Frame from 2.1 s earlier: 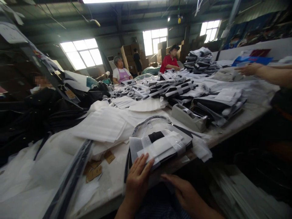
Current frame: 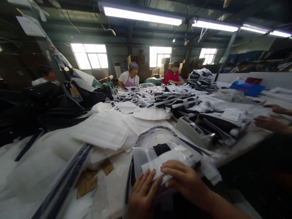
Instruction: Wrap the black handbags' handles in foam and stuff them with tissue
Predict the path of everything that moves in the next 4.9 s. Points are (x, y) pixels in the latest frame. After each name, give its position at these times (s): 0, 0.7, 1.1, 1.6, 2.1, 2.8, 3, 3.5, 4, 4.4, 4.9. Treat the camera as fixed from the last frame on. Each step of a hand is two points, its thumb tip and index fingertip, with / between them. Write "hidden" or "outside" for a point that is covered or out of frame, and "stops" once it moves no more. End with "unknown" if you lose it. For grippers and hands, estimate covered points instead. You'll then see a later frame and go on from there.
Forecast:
long white foam strip: (163, 176) (160, 168) (160, 171) (156, 169) (157, 170) (156, 167) (157, 167) (159, 168) (158, 170) (161, 179) (162, 179)
left hand: (152, 188)/(161, 178) (148, 187)/(157, 173) (147, 187)/(155, 173) (152, 187)/(160, 176) (151, 187)/(160, 175) (154, 182)/(160, 173) (154, 183)/(160, 175) (153, 193)/(164, 185) stops
right hand: (166, 178)/(160, 167) (168, 177)/(165, 178) (172, 182)/(168, 183) (176, 204)/(172, 201) (168, 182)/(160, 178) (161, 177)/(158, 175) (163, 178)/(160, 177) (167, 182)/(163, 182) (179, 205)/(169, 203) (176, 212)/(168, 209) (174, 193)/(167, 192)

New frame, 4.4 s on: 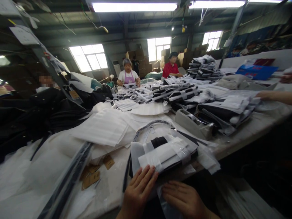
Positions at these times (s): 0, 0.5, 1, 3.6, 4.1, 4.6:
long white foam strip: (156, 170) (157, 170) (155, 165) hidden hidden (153, 160)
piece of clear tape: hidden hidden hidden (212, 125) (212, 131) (205, 146)
left hand: (150, 184)/(158, 174) (149, 184)/(158, 174) (153, 175)/(155, 172) unknown
right hand: (170, 199)/(163, 197) (166, 182)/(160, 181) (161, 166)/(156, 169) (217, 120)/(214, 125) (214, 129)/(214, 134) (215, 153)/(210, 152)

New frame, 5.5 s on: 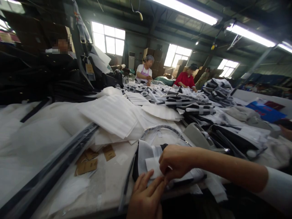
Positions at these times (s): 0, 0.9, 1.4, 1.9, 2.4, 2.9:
long white foam strip: (161, 173) (165, 180) (165, 176) (165, 173) (163, 172) (161, 166)
piece of clear tape: (162, 175) (161, 173) (161, 168) (160, 163) (159, 164) (159, 159)
left hand: (150, 198)/(168, 180) (149, 199)/(167, 181) (147, 200)/(165, 184) (146, 197)/(164, 181) (145, 197)/(163, 182) (145, 197)/(162, 181)
right hand: (167, 184)/(167, 179) (165, 186)/(165, 169) (163, 176)/(165, 159) (158, 162)/(162, 152) (161, 175)/(153, 142) (156, 146)/(152, 144)

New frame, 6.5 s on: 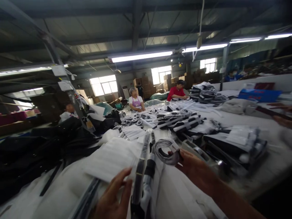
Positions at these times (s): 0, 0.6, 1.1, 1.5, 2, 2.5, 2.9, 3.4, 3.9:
black handbag wrapped in white foam: (147, 179) (148, 191) (148, 193) (151, 197) (149, 196) (146, 193) (124, 191) (122, 187) (136, 186)
small white foam strip: hidden hidden hidden hidden hidden hidden (159, 164) (152, 169) (158, 164)
left hand: (128, 184)/(127, 172) (145, 153)/(145, 148) (145, 153)/(142, 149) (147, 153)/(143, 151) (147, 154)/(147, 152) (135, 148)/(136, 152) (104, 147)/(102, 140) (103, 155)/(102, 150) (121, 152)/(121, 148)
right hand: (182, 152)/(175, 151) (148, 164)/(148, 157) (149, 157)/(144, 152) (148, 158)/(145, 153) (147, 160)/(145, 152) (166, 164)/(163, 157) (167, 173)/(166, 172) (152, 165)/(151, 162) (158, 166)/(159, 166)

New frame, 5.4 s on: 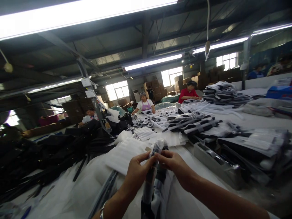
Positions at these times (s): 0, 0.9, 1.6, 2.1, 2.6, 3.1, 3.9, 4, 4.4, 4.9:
black handbag wrapped in white foam: (156, 189) (155, 188) (157, 186) (160, 189) (161, 191) (163, 192) (166, 182) (168, 177) (172, 173) (171, 178)
small white foam strip: (153, 155) (155, 156) (158, 160) (159, 161) (159, 162) (158, 163) stops
left hand: (158, 155)/(159, 153) (159, 158)/(158, 157) (159, 160)/(158, 158) (160, 164)/(158, 166) (159, 164)/(160, 165) (156, 167)/(156, 165) (154, 164)/(154, 162) (153, 165)/(153, 160) (155, 173)/(155, 160) (154, 172)/(157, 160)
right hand: (155, 154)/(154, 159) (158, 158)/(156, 163) (162, 162)/(156, 160) (160, 164)/(159, 166) (159, 166)/(162, 170) (158, 168)/(158, 170) (154, 165)/(154, 163) (155, 165)/(154, 164) (155, 165)/(155, 165) (160, 165)/(159, 171)

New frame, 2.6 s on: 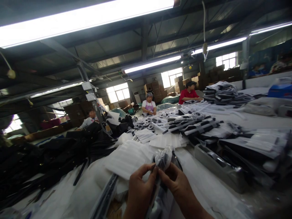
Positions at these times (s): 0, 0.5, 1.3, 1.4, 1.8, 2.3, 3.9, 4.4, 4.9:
black handbag wrapped in white foam: (160, 196) (162, 197) (165, 186) (167, 180) (171, 176) (170, 181) (169, 174) (168, 175) (165, 182)
small white foam strip: (158, 165) (157, 166) (155, 163) (155, 163) (155, 164) (155, 165) (153, 160) (152, 160) (159, 164)
piece of clear tape: hidden hidden hidden hidden hidden hidden (235, 164) (238, 174) (172, 176)
left hand: (158, 168)/(159, 168) (154, 171)/(155, 168) (152, 167)/(153, 165) (151, 169)/(152, 164) (154, 177)/(154, 163) (153, 176)/(156, 164) (158, 159)/(154, 159) (156, 159)/(154, 159) (163, 166)/(160, 164)
right hand: (158, 170)/(161, 173) (157, 171)/(157, 173) (153, 169)/(153, 166) (153, 168)/(153, 167) (154, 168)/(154, 169) (158, 169)/(158, 175) (233, 159)/(234, 164) (238, 175)/(242, 179) (172, 172)/(172, 178)

